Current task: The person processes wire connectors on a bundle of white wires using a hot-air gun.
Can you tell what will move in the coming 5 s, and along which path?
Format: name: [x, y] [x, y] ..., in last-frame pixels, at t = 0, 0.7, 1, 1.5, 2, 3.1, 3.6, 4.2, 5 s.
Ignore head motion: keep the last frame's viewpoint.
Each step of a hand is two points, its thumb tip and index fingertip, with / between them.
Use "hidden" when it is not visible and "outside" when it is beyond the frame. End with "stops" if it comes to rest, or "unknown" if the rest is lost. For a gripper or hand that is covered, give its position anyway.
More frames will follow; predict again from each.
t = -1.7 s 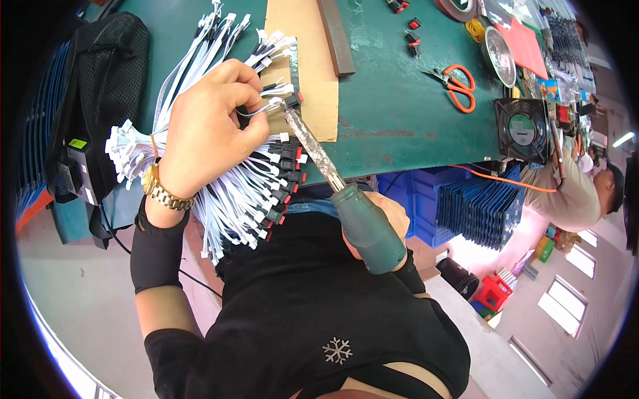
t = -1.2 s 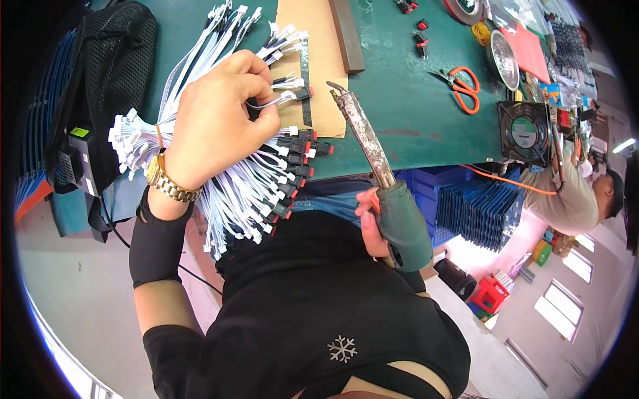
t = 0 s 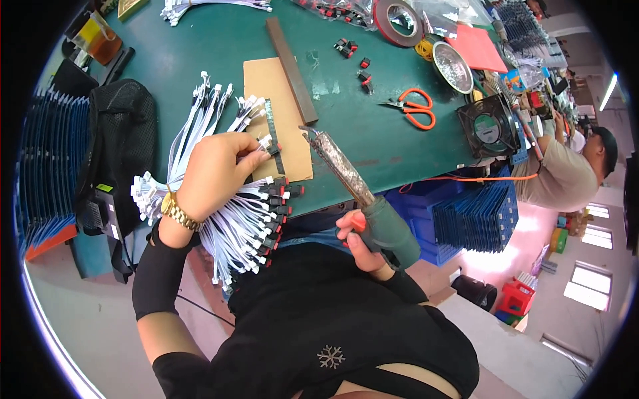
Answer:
green soldering gun: [380, 218] [379, 219] [378, 216] [378, 217] [375, 209] [323, 109] [328, 120] [331, 117] [387, 217]
left hand: [261, 156]/[252, 153] [260, 156]/[250, 155] [260, 157]/[248, 158] [247, 163]/[244, 160] [240, 177]/[252, 162] [250, 177]/[257, 165] [252, 190]/[256, 182] [263, 170]/[263, 164] [259, 168]/[256, 162]
right hand: [346, 235]/[346, 218] [350, 236]/[350, 216] [351, 237]/[351, 216] [349, 238]/[351, 216] [346, 235]/[348, 210] [299, 152]/[293, 126] [306, 167]/[300, 138] [311, 151]/[304, 133] [352, 245]/[352, 217]

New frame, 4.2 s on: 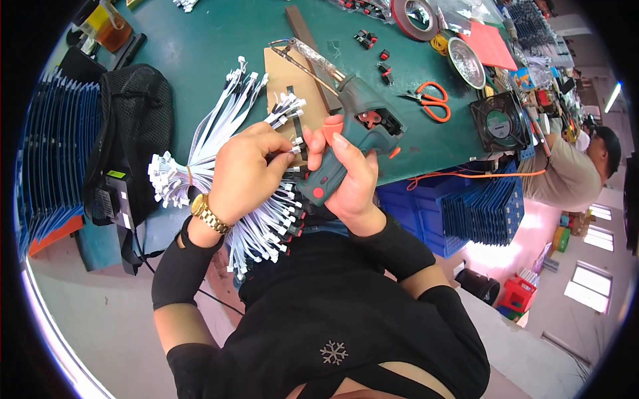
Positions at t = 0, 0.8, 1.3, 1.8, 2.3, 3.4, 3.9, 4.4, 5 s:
green soldering gun: [359, 106] [407, 206] [377, 224] [371, 227] [370, 234] [405, 212] [406, 169] [349, 114] [338, 116]
bundle of white wires: [224, 178] [229, 180] [231, 180] [231, 181] [230, 179] [230, 180] [228, 180] [235, 186] [231, 186]
black and red push-button switch: [303, 146] [303, 142] [305, 141] [305, 141] [305, 141] [304, 143] [300, 131] [292, 156] [294, 157]
left hand: [287, 157]/[286, 151] [282, 154]/[279, 148] [276, 152]/[272, 150] [277, 157]/[274, 152] [279, 155]/[274, 150] [279, 156]/[283, 139] [290, 141]/[283, 134] [272, 168]/[271, 156] [273, 166]/[271, 158]
right hand: [339, 138]/[331, 120] [373, 233]/[373, 206] [358, 247]/[360, 223] [356, 238]/[359, 221] [354, 239]/[359, 225] [375, 229]/[376, 211] [383, 202]/[377, 173] [306, 172]/[318, 130] [304, 165]/[307, 140]

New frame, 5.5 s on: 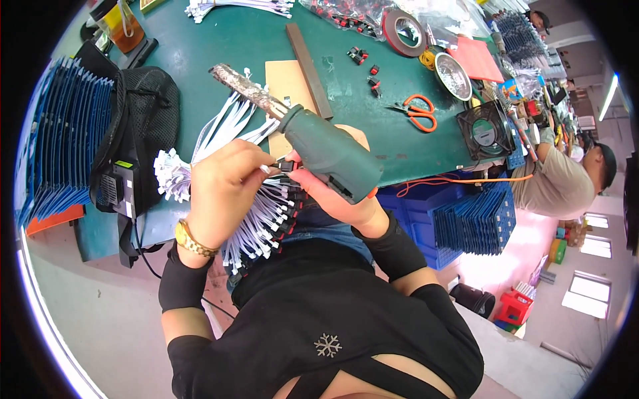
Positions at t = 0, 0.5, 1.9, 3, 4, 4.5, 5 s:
green soldering gun: [316, 140] [327, 129] [327, 102] [317, 104] [411, 139] [450, 166] [448, 167]
black and red push-button switch: [287, 166] [286, 167] [288, 157] [289, 153] hidden hidden hidden
black and red push-button switch: [376, 92] [376, 92] [376, 92] [376, 92] [376, 92] [376, 92] [338, 113]
left hand: [263, 169]/[267, 159] [279, 180]/[266, 175] [277, 173]/[273, 171] [276, 159]/[277, 167] [251, 198]/[246, 194] [328, 85]/[336, 77] [351, 89]/[354, 82]
right hand: [300, 167]/[298, 150] [292, 182]/[298, 163] [297, 163]/[326, 97] [295, 159]/[346, 79] [382, 166]/[387, 142] [422, 177]/[430, 159] [420, 179]/[427, 160]

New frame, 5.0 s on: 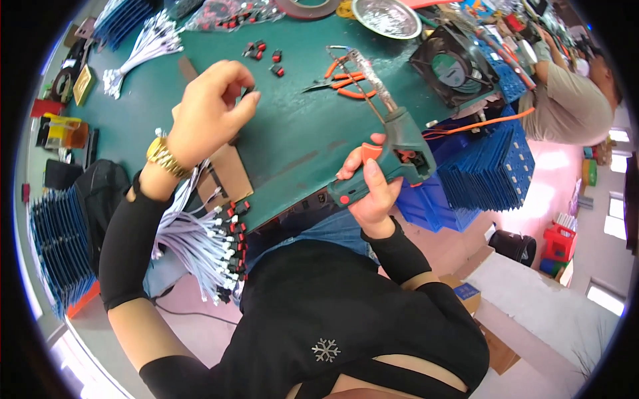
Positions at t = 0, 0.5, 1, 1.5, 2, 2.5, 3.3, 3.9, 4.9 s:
green soldering gun: [403, 135] [397, 133] [398, 132] [398, 130] [396, 132] [396, 133] [396, 137] [397, 138] [363, 182]
black and red push-button switch: [242, 131] [206, 187] [206, 188] [196, 181] [207, 176] [219, 182] stops
left hand: [247, 99]/[246, 90] [203, 190]/[200, 177] [200, 184]/[203, 178] [183, 173]/[198, 165] [201, 181]/[207, 177] [213, 186]/[211, 182] [214, 200]/[210, 192] [201, 199]/[200, 195] [203, 195]/[201, 189]

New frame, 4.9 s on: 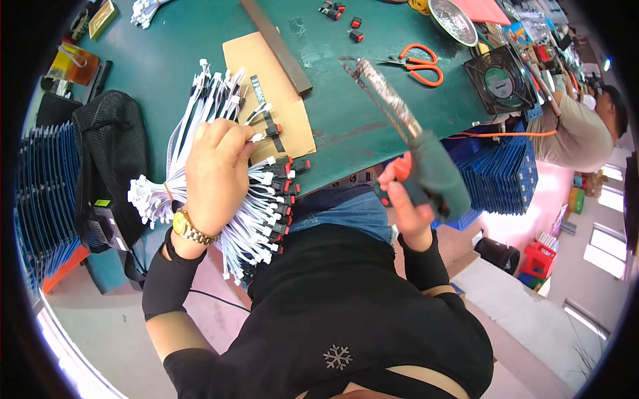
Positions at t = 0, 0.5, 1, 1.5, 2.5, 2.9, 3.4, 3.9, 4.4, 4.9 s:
green soldering gun: [431, 162] [384, 205] [361, 208] [366, 211] [390, 199] [398, 186] [400, 181] stops
black and red push-button switch: [274, 131] [274, 131] [274, 131] [274, 131] [274, 131] [274, 131] [274, 131] [270, 116] [278, 123] [275, 126]
left hand: [246, 146]/[248, 138] [242, 141]/[240, 137] [245, 140]/[241, 136] [247, 139]/[243, 136] [251, 140]/[246, 137] [260, 137]/[255, 133] [257, 150]/[257, 148] [259, 159]/[270, 140] [264, 169]/[272, 150] [257, 164]/[269, 157]
right hand: [388, 185]/[393, 162] [363, 214]/[363, 198] [348, 223]/[348, 204] [348, 219]/[349, 206] [354, 214]/[354, 196] [364, 206]/[368, 178] [366, 204]/[369, 181] [373, 200]/[378, 175] [369, 201]/[374, 180] [372, 200]/[376, 174]

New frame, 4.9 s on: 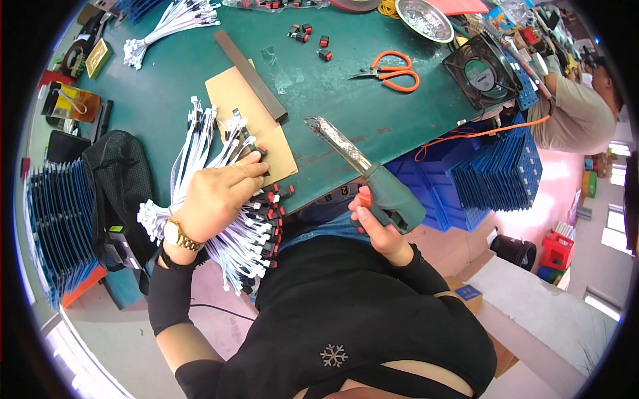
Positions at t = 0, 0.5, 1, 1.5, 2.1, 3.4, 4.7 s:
green soldering gun: [385, 188] [390, 187] [382, 191] [356, 218] [352, 220] [373, 220] [365, 215]
left hand: [247, 188]/[256, 180] [243, 179]/[245, 169] [245, 171]/[244, 165] [244, 169]/[240, 168] [244, 171]/[239, 171] [246, 168]/[239, 169] [248, 166]/[240, 168]
right hand: [359, 211]/[360, 186] [362, 210]/[364, 186] [352, 217]/[351, 190] [341, 225]/[334, 214] [337, 232]/[335, 217] [349, 223]/[342, 208] [346, 227]/[344, 216]

